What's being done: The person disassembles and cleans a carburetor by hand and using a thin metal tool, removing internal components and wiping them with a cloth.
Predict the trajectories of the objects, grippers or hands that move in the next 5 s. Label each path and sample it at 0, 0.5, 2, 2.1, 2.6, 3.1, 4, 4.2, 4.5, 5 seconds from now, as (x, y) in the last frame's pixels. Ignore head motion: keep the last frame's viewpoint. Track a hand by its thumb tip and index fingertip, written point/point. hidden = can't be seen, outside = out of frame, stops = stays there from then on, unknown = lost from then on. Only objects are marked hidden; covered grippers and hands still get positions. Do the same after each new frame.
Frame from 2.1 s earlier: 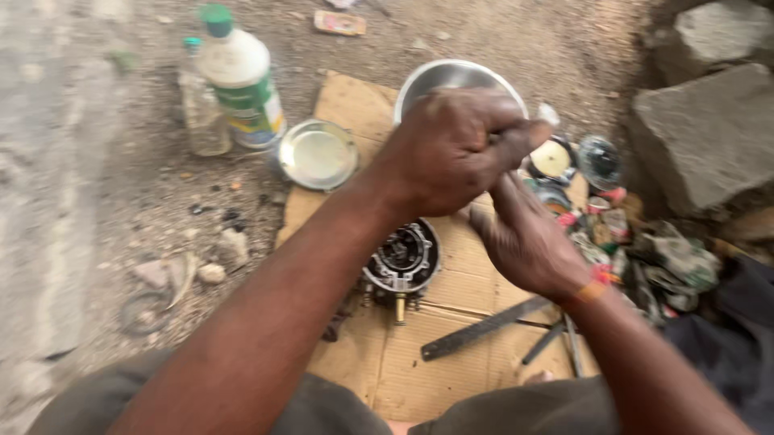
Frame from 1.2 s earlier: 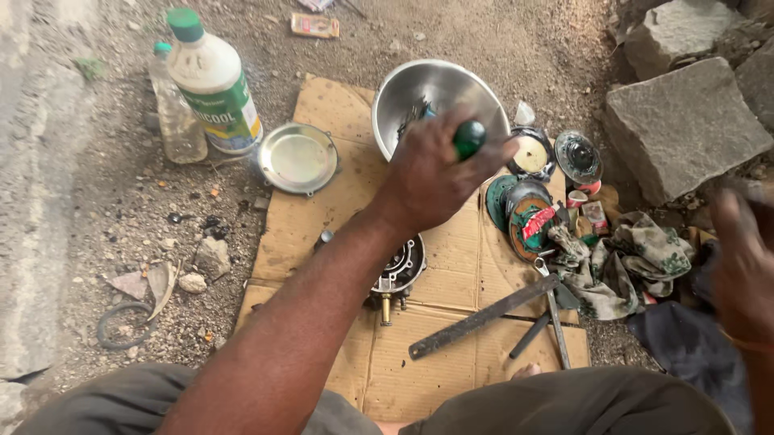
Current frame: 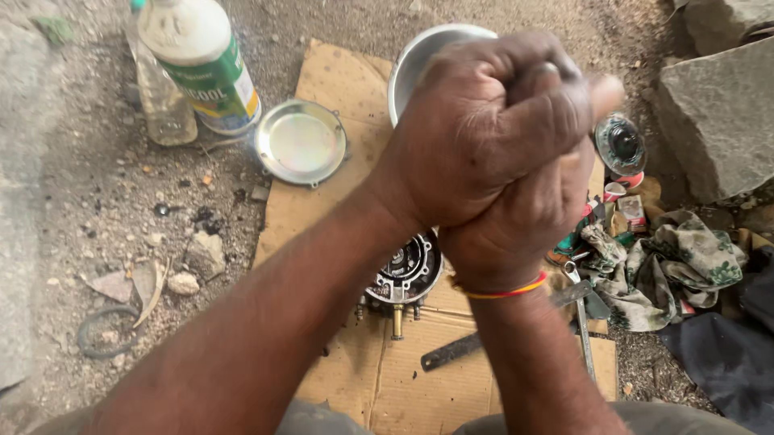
green-handled screwdriver: hidden hidden (521, 162) (509, 158) (477, 192) (446, 225) (449, 229) (458, 221) (442, 234) hidden
floral-print cloth: (671, 266) (671, 266) outside (733, 203) (544, 176) (518, 176) (512, 192) (510, 196) (482, 212) hidden
left hand: (592, 129)/(558, 139) (542, 133)/(523, 103) (573, 177)/(548, 167) (550, 178)/(533, 169) (498, 191)/(501, 164) (555, 107)/(563, 67) (603, 177)/(572, 174) (585, 174)/(613, 112) (627, 183)/(630, 157) (604, 122)/(569, 156)
right hand: (519, 134)/(520, 98) (461, 126)/(460, 103) outside (742, 139)/outside (532, 113)/(522, 112) (554, 138)/(540, 110) (572, 147)/(524, 140) (559, 151)/(511, 138) (532, 152)/(549, 131) (507, 153)/(536, 120)

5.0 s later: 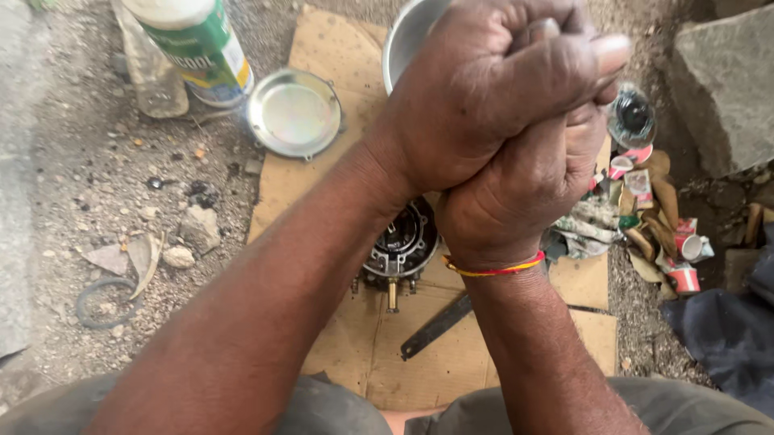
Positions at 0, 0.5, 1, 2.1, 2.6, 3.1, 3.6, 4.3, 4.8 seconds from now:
green-handled screwdriver: hidden hidden hidden (435, 208) (430, 206) (426, 208) (419, 222) hidden hidden
floral-print cloth: hidden hidden hidden (492, 158) (472, 157) (467, 168) (456, 145) (437, 189) (396, 209)
left hand: (647, 37)/(590, 94) (536, 49)/(537, 89) (532, 39)/(536, 83) (411, 212)/(422, 200) (412, 206)/(420, 188) (413, 208)/(420, 193) (394, 143)/(406, 131) (591, 75)/outside (600, 67)/(588, 110)
right hand: (511, 97)/(548, 54) (465, 104)/(495, 59) (509, 75)/(472, 69) (665, 97)/(600, 111) (630, 86)/(554, 115) (611, 98)/(547, 133) (563, 102)/(509, 110) (541, 96)/(481, 80) (541, 117)/(500, 112)

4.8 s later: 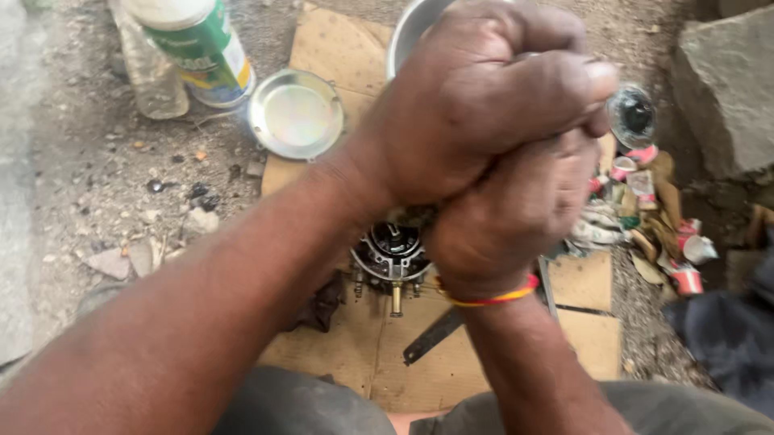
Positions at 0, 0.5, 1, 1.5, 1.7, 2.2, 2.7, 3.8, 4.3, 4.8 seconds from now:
floral-print cloth: (409, 215) (472, 199) (521, 187) (561, 177) (552, 207) (598, 188) (655, 174) (627, 201) stops
flat dark metal blade: (438, 332) (438, 332) (438, 332) (438, 332) (438, 332) (438, 332) (438, 332) (488, 295) (577, 250) (571, 235)
round metal carburetor body: (393, 248) (393, 248) (393, 248) (393, 248) (412, 233) (419, 235) (405, 229) (366, 217) (392, 214) (393, 216)
left hand: (613, 77)/(600, 117) (553, 80)/(564, 94) (515, 48)/(521, 40) (389, 200)/(374, 169) (399, 220)/(389, 193) (392, 187)/(384, 173) (354, 184)/(337, 176) (336, 186)/(325, 170) (362, 174)/(348, 161) (363, 167)/(353, 150)
right hand: (553, 122)/(511, 117) (474, 110)/(477, 82) (487, 90)/(452, 79) outside/(761, 73) (752, 88)/(672, 135) outside outside (485, 250)/(503, 227) (469, 221)/(466, 192) (474, 203)/(462, 186)

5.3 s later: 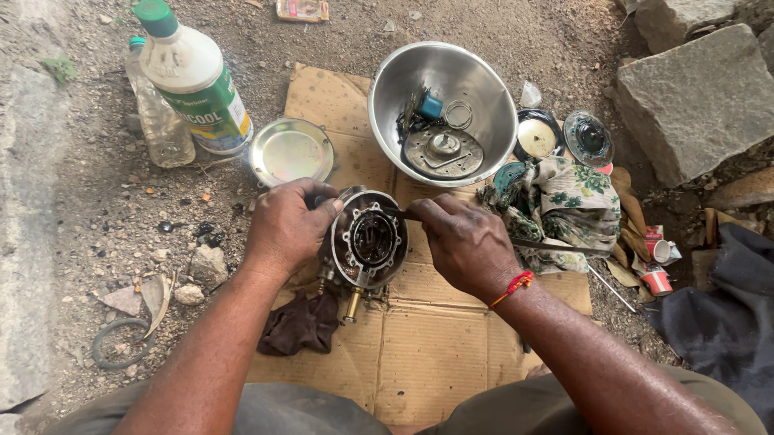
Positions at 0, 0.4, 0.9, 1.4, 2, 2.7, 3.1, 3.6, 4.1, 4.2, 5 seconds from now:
flat dark metal blade: (510, 239) (503, 242) (492, 261) (482, 275) (502, 255) (495, 242) (493, 241) (501, 243) (494, 280) (494, 282) (502, 274)
left hand: (338, 203)/(333, 195) (336, 205)/(326, 202) (338, 205)/(322, 206) (335, 210)/(320, 210) (338, 208)/(323, 206) (338, 208)/(325, 208) (339, 209)/(325, 207) (339, 209)/(326, 207) (337, 208)/(321, 208) stops
right hand: (425, 220)/(415, 213) (414, 215)/(415, 209) (404, 220)/(385, 199) (381, 227)/(373, 212) (399, 213)/(386, 198) (401, 220)/(388, 210) (400, 219)/(389, 210) (401, 219)/(393, 214) (394, 230)/(375, 208) stops

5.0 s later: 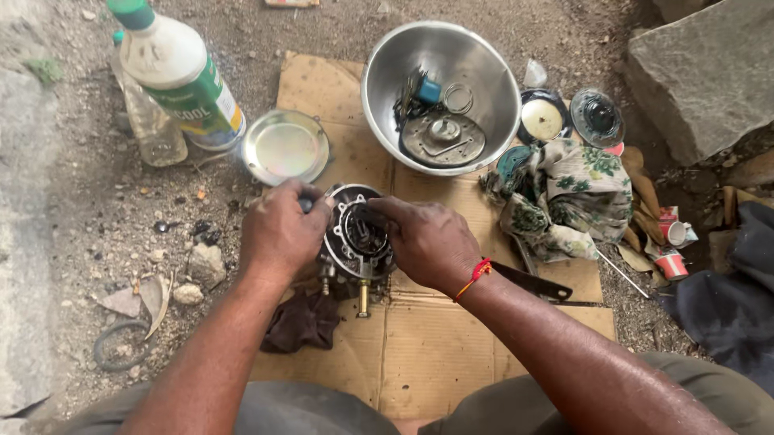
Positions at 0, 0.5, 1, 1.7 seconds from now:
flat dark metal blade: (493, 268) (505, 256) (494, 265) hidden
right hand: (392, 222)/(373, 206) (393, 226)/(381, 217) (393, 223)/(379, 205) (390, 252)/(371, 210)

